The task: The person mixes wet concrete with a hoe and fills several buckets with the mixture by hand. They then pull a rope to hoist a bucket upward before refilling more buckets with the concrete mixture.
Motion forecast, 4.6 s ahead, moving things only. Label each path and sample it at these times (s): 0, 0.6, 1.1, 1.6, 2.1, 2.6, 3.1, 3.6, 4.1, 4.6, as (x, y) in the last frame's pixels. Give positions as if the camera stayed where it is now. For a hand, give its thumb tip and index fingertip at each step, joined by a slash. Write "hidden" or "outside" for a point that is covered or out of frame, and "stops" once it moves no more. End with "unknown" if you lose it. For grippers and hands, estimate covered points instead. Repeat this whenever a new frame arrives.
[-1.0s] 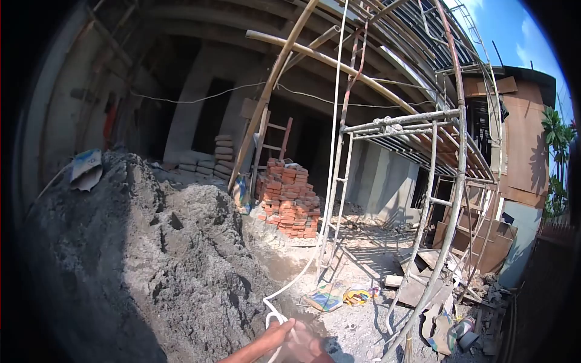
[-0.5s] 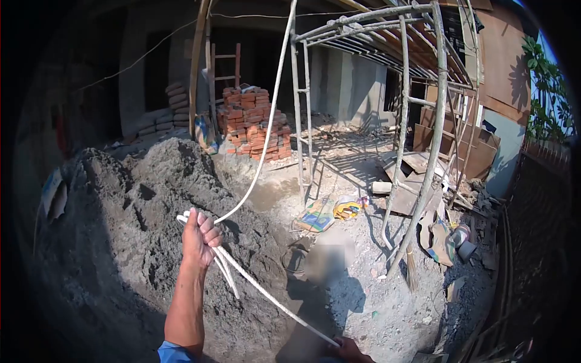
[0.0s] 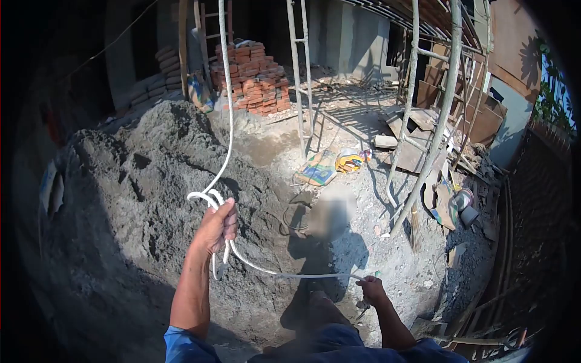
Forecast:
white rope: (212, 213) (296, 260) (166, 217) (151, 190) stops
brownish bucket of concrete: hidden hidden hidden hidden outside outside outside outside outside (348, 327)
left hand: (231, 198)/(226, 214) (288, 270)/(287, 275) (171, 186)/(168, 192) (178, 228)/(169, 220) (241, 340)/(242, 337) outside outside outside outside/(298, 362) outside/(287, 350)
right hand: (356, 284)/(361, 285) (296, 290)/(290, 279) (355, 305)/(355, 300) (355, 303)/(357, 298) outside outside outside outside outside (347, 328)/(346, 337)

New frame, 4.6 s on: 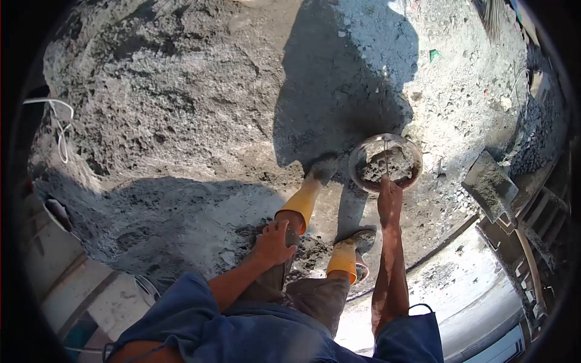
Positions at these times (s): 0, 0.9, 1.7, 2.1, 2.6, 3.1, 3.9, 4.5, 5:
brownish bucket of concrete: (386, 163) (275, 30) stops
reddish bucket of concrete: (360, 270) (360, 270) (360, 270) (360, 270) (356, 273) (386, 243) outside outside outside
left hand: (293, 247)/(285, 221) (292, 241)/(282, 216) (306, 256)/(306, 236) (306, 255)/(308, 237) (311, 257)/(310, 238) (301, 237)/(294, 216) (287, 224)/(285, 219) (313, 149)/(317, 151) (265, 294)/(268, 294)
right hand: (384, 176)/(381, 192) (263, 56)/(265, 50) (344, 285)/(341, 284) (331, 278)/(321, 276) (358, 289)/(356, 288) (392, 252)/(387, 250) outside outside (380, 225)/(386, 213)

